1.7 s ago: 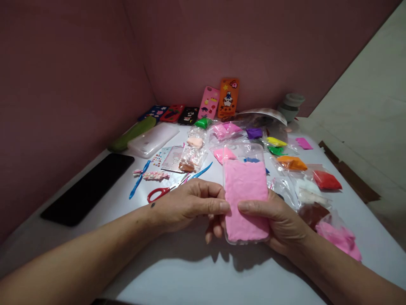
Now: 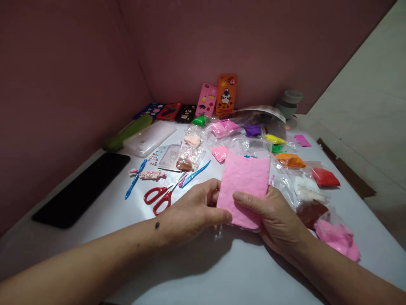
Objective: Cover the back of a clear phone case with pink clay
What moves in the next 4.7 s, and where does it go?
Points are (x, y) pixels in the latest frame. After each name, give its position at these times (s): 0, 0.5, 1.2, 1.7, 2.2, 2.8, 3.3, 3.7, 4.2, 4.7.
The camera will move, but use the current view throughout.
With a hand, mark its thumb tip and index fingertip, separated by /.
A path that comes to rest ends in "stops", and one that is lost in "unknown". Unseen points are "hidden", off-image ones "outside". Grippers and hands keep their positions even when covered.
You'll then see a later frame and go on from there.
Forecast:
clear phone case with pink clay: (244, 186) (233, 175) (228, 170) (226, 170) (229, 169) (236, 179) (239, 175) (243, 179) (252, 175) (248, 176)
left hand: (238, 221)/(234, 200) (236, 203)/(229, 185) (230, 198)/(226, 182) (228, 205)/(234, 191) (234, 203)/(233, 187) (234, 217)/(231, 192) (223, 189)/(226, 194) (224, 190)/(226, 197) (225, 198)/(221, 184) (223, 195)/(222, 188)
right hand: (234, 196)/(228, 186) (231, 204)/(223, 200) (228, 207)/(225, 208) (235, 199)/(230, 211) (224, 203)/(225, 206) (233, 197)/(227, 186) (237, 190)/(233, 181) (236, 191)/(232, 184) (233, 192)/(233, 197) (233, 193)/(233, 195)

